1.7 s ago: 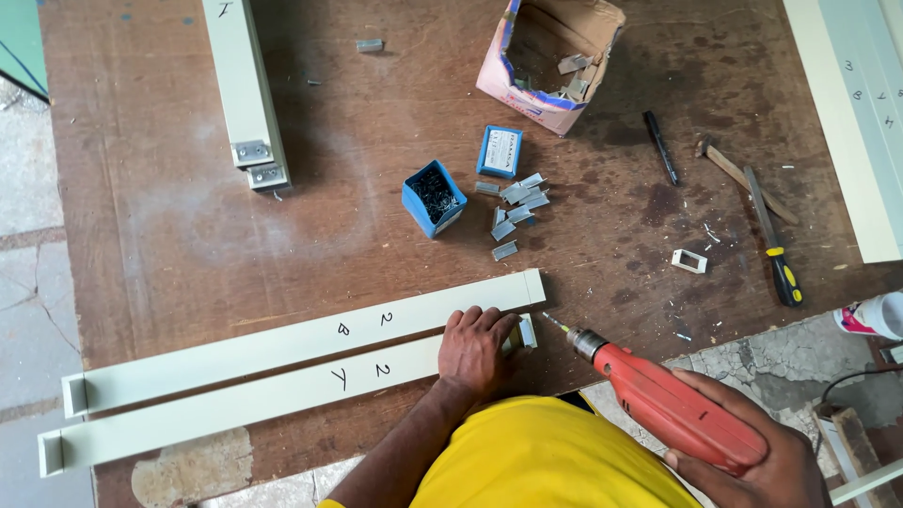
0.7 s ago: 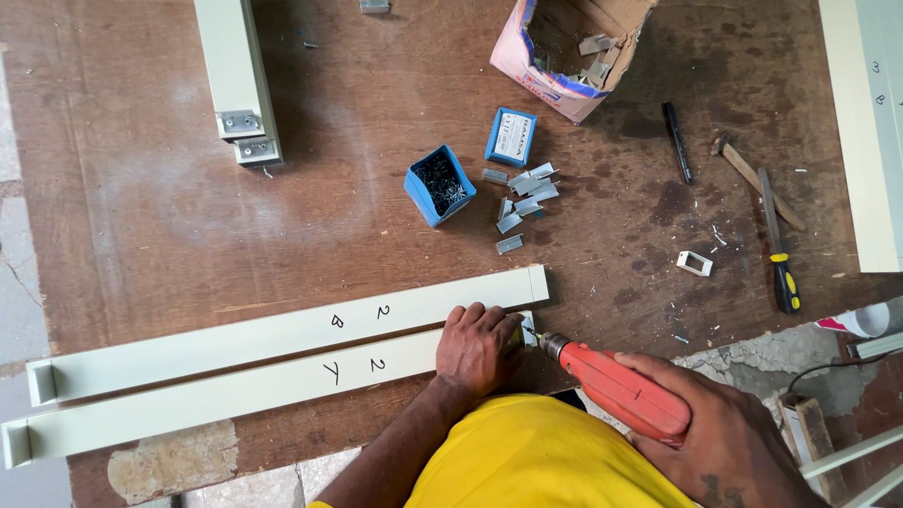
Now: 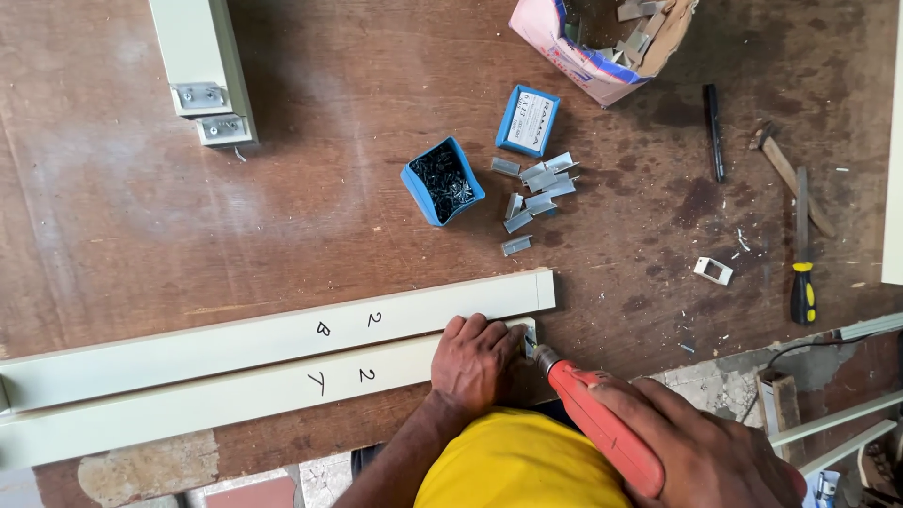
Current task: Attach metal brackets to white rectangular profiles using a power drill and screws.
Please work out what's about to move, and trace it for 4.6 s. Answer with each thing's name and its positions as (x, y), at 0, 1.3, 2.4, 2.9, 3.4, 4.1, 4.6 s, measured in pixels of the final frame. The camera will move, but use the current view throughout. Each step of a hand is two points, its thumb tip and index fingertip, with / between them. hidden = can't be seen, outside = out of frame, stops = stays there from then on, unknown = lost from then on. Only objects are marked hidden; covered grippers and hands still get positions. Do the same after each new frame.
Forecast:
red power drill: (604, 423) (662, 455) (670, 470) stops
white profile marked 2 Y: (261, 392) (282, 431) stops
small black screw: hidden hidden hidden hidden (516, 320) (522, 328) (532, 332)
left hand: (519, 357)/(520, 323) (517, 354)/(513, 304) (497, 314)/(505, 281) (495, 323)/(503, 284) (496, 314)/(514, 289) (505, 310)/(513, 310) (519, 314)/(534, 326)
right hand: (622, 470)/(601, 372) outside/(681, 429) outside/(691, 440) outside/(688, 441) outside/(687, 443) outside/(686, 439) outside/(692, 436)

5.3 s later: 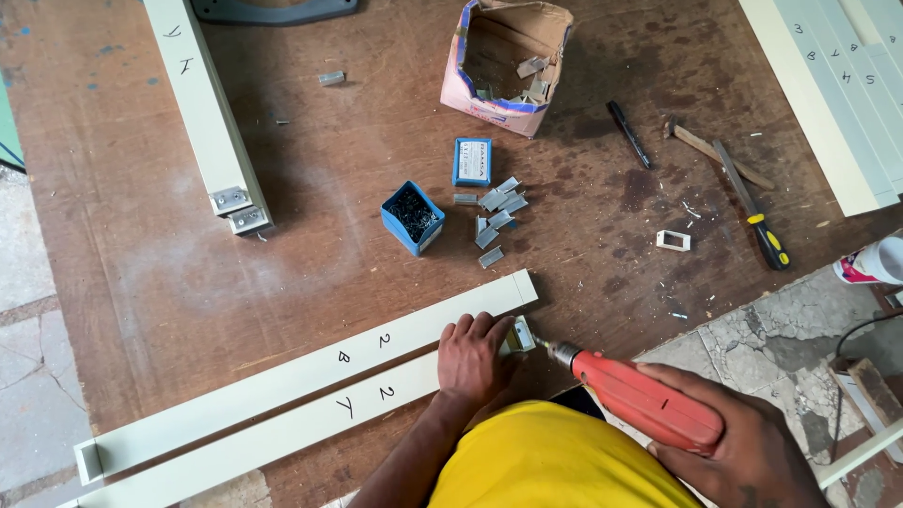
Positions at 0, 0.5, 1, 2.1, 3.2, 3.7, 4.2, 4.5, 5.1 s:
red power drill: (642, 399) (627, 392) (596, 398) (636, 367) (635, 352) (637, 352) (639, 352) stops
white profile marked 2 Y: (303, 425) (302, 417) (303, 389) (314, 390) (421, 369) stops
small metal angle bracket: (490, 258) (490, 258) (490, 258) (490, 258) (482, 255) (500, 314) (496, 300) stops
left hand: (522, 359)/(505, 315) (521, 354)/(507, 319) (518, 352)/(510, 324) (514, 355)/(505, 323) (489, 270)/(483, 235) (503, 334)/(492, 298) (465, 331)/(458, 287) (423, 222)/(421, 229) (419, 210)/(413, 204)
right hand: (662, 447)/(652, 372) (640, 436)/(636, 364) (625, 442)/(587, 357) (665, 414)/(638, 336) (657, 389)/(638, 320) (654, 391)/(639, 322) (652, 392)/(642, 322) (652, 390)/(646, 324) (663, 388)/(650, 324)

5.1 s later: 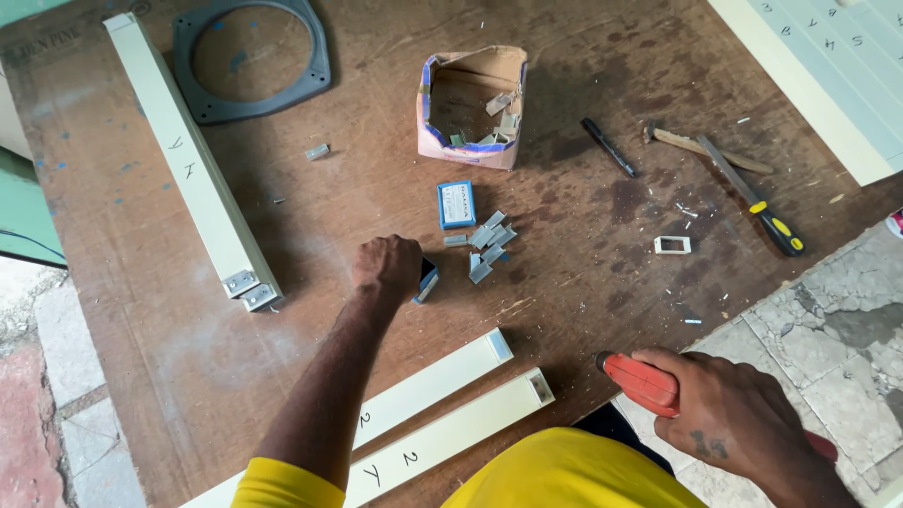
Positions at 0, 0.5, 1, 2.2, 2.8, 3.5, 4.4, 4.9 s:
red power drill: (642, 382) (645, 383) (641, 383) (658, 437) (690, 409) (662, 399) (573, 385) (555, 381)
white profile marked 2 B: (360, 422) (360, 422) (360, 422) (360, 422) (294, 464) (288, 463) (286, 463) (291, 451)
small black screw: hidden (408, 256) (383, 276) (481, 367) (509, 320) (499, 334) (478, 349) (478, 341)
left hand: (408, 270)/(403, 265) (404, 257)/(409, 253) (374, 271)/(380, 272) (468, 357)/(482, 363) (496, 375)/(470, 329) (500, 369)/(481, 336) (494, 367)/(478, 336) (493, 365)/(482, 334)
right hand: (666, 424)/(647, 355) (669, 426)/(650, 356) (666, 423)/(644, 354) (673, 478)/(663, 390) (697, 455)/(700, 372) (671, 445)/(670, 365) (588, 422)/(575, 349) (588, 414)/(546, 343)

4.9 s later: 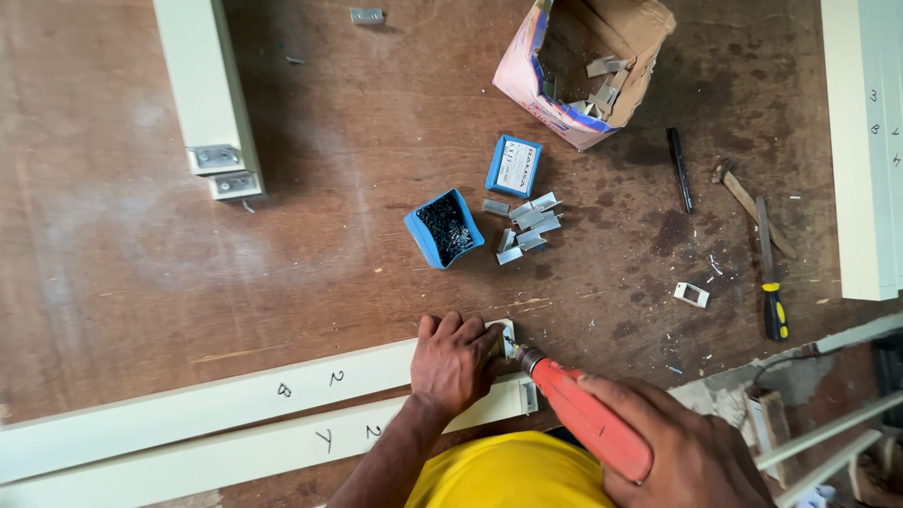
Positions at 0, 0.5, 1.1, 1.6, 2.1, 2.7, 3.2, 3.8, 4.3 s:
red power drill: (590, 418) (580, 405) (595, 403) (683, 454) (659, 475) (654, 476) (657, 474) (659, 447) (626, 440)
white profile marked 2 B: (247, 397) (251, 392) (246, 397) (267, 411) (267, 411) (267, 411) (267, 411) (267, 411) (256, 403)
small black screw: hidden hidden hidden hidden (518, 336) (514, 346) (523, 350) (543, 338) (530, 365)
left hand: (501, 361)/(498, 324) (500, 357)/(496, 323) (503, 359)/(499, 322) (479, 314)/(470, 279) (492, 316)/(500, 329) (489, 325)/(507, 335) (500, 326)/(520, 339) (504, 355)/(496, 314) (513, 361)/(502, 321)
right hand: (617, 464)/(592, 373) (591, 445)/(579, 367) (618, 440)/(597, 366) outside/(693, 427) outside/(676, 445) outside/(669, 442) outside/(672, 444) (666, 506)/(679, 417) (643, 488)/(640, 406)

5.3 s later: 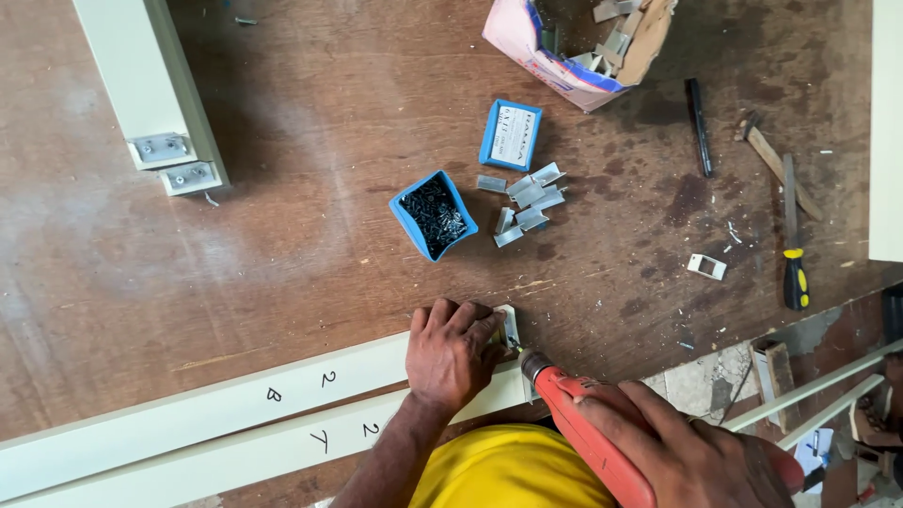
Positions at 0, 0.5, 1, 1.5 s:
red power drill: (590, 430) (601, 417) (677, 377) (619, 277)
white profile marked 2 B: (240, 402) (232, 409) (226, 427) (243, 420)
small metal angle bracket: (508, 326) (513, 325) (509, 332) (522, 339)
left hand: (498, 349)/(499, 313) (501, 352)/(502, 314) (502, 380)/(499, 303) (477, 417)/(470, 329)
right hand: (625, 483)/(591, 397) (616, 453)/(591, 375) (669, 425)/(680, 352) (642, 282)/(657, 259)

